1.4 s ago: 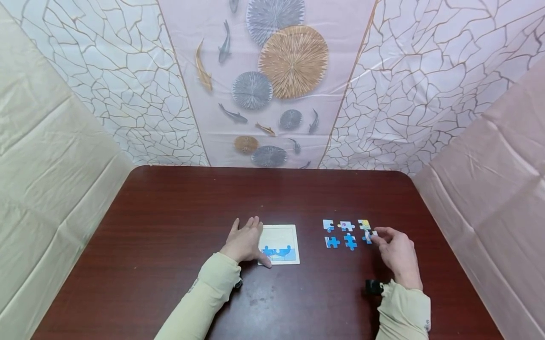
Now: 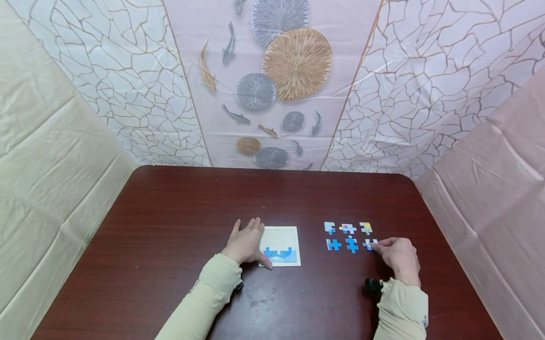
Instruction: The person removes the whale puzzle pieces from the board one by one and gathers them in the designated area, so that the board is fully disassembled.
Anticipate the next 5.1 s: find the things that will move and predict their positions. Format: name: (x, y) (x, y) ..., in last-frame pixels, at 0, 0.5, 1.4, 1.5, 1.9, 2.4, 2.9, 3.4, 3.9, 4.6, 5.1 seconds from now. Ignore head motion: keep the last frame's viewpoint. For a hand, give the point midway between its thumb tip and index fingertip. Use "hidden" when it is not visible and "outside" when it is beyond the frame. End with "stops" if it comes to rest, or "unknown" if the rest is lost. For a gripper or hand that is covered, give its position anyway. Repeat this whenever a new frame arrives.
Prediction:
right hand: (379, 246) (379, 246) (379, 246) (379, 246) (379, 247) (380, 247) (379, 248) (380, 236) (305, 234) (274, 249) (275, 250)

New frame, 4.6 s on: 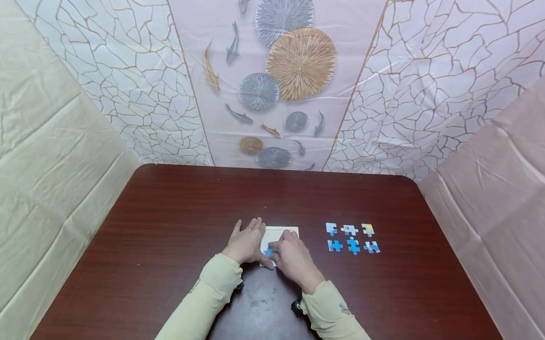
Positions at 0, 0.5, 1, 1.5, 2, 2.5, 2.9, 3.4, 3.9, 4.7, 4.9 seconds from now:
blue puzzle corner piece: (268, 254) (268, 254) (269, 253) (269, 253) (269, 253) (269, 252) (275, 250) (307, 238) (338, 246) (337, 265) (338, 266)
right hand: (275, 249) (276, 250) (277, 250) (276, 251) (277, 250) (277, 249) (281, 243) (312, 233) (341, 242) (341, 261) (342, 262)

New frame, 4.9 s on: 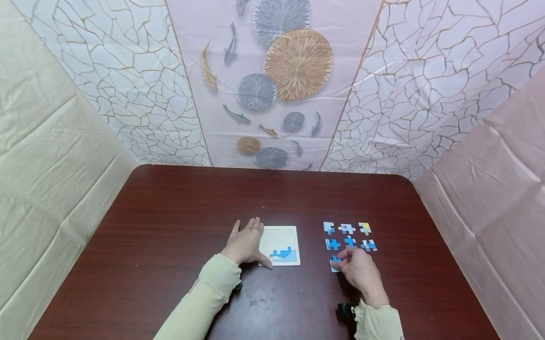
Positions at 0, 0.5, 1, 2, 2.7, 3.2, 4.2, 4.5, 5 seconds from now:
right hand: (340, 261) (339, 260) (338, 260) (338, 263) (339, 260) (344, 259) (279, 248) (277, 251) (278, 254)

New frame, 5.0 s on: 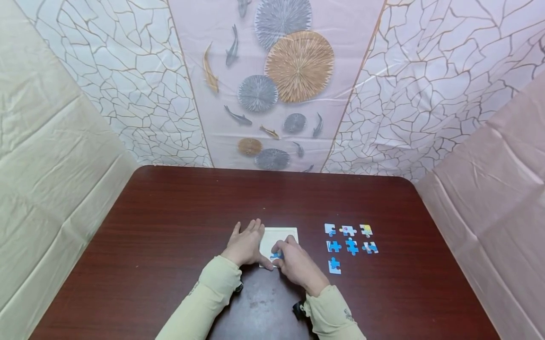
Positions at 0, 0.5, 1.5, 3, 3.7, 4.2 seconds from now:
blue puzzle piece with whale belly: (276, 256) (276, 255) (276, 255) (281, 249) (298, 243) (338, 246)
right hand: (278, 255) (279, 255) (279, 255) (280, 250) (298, 243) (338, 244)

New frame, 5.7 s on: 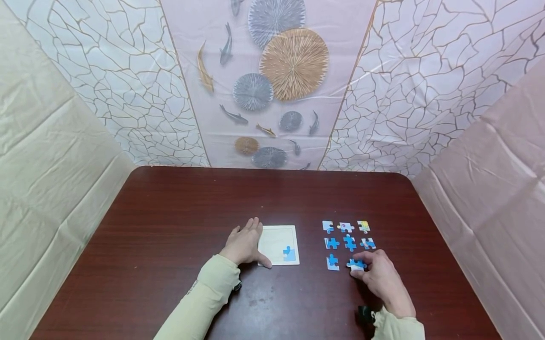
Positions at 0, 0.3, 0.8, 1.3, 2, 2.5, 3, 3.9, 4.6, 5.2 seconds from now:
right hand: (356, 264) (356, 265) (356, 264) (355, 264) (355, 260) (332, 246) (301, 244) (294, 251) stops

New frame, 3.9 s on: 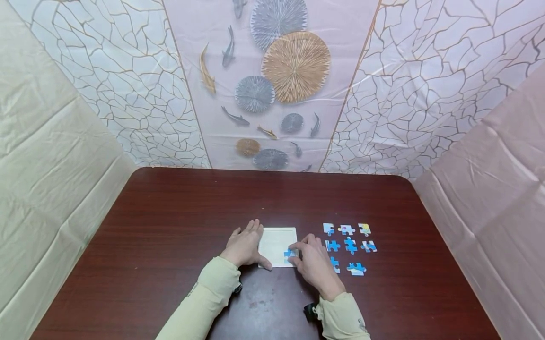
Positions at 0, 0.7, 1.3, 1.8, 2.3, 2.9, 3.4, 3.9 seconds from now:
blue puzzle corner piece: (290, 256) (289, 256) (290, 257) (294, 253) (346, 246) (379, 263) (378, 269) (379, 269)
right hand: (294, 253) (295, 253) (296, 255) (301, 252) (351, 239) (383, 259) (386, 268) (385, 268)

